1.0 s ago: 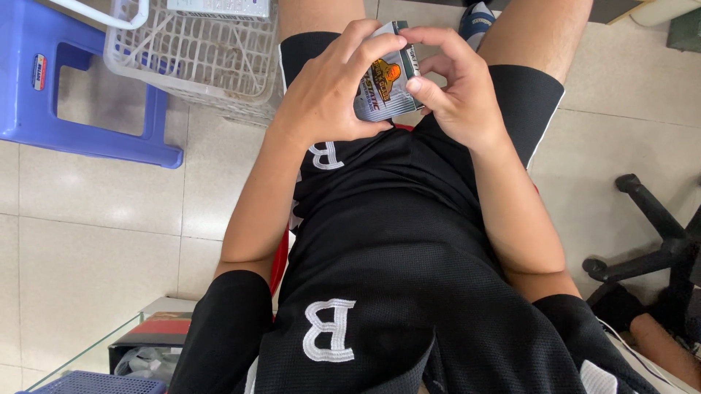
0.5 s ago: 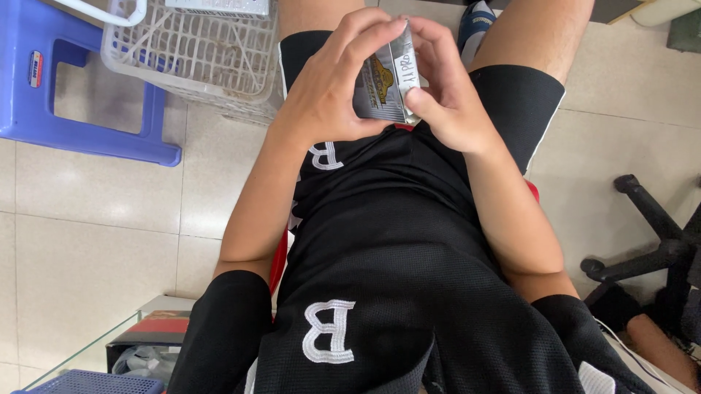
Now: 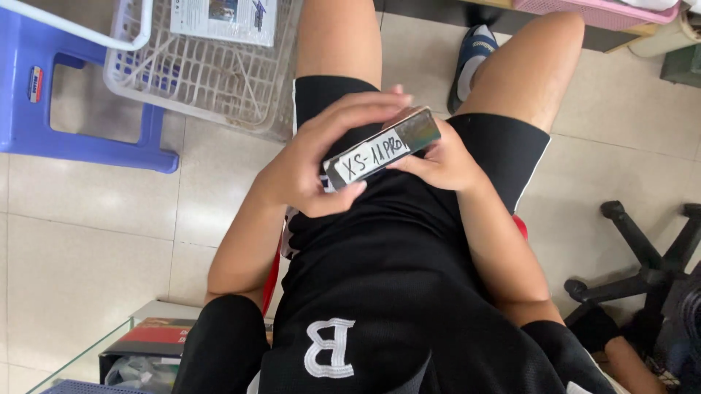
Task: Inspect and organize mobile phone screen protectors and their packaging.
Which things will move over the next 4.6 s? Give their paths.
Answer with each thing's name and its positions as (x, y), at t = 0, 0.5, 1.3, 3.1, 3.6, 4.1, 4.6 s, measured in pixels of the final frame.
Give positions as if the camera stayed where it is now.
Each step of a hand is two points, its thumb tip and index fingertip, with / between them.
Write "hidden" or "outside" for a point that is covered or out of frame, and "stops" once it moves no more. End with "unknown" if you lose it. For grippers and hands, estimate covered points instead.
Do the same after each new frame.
silver antistatic screen protector box: (381, 150) (415, 29) outside hidden hidden hidden hidden
left hand: (362, 198)/(387, 111) (340, 75)/(376, 111) outside unknown
right hand: (391, 163)/(392, 131) (452, 8)/outside outside outside outside (358, 5)/outside (355, 21)/outside

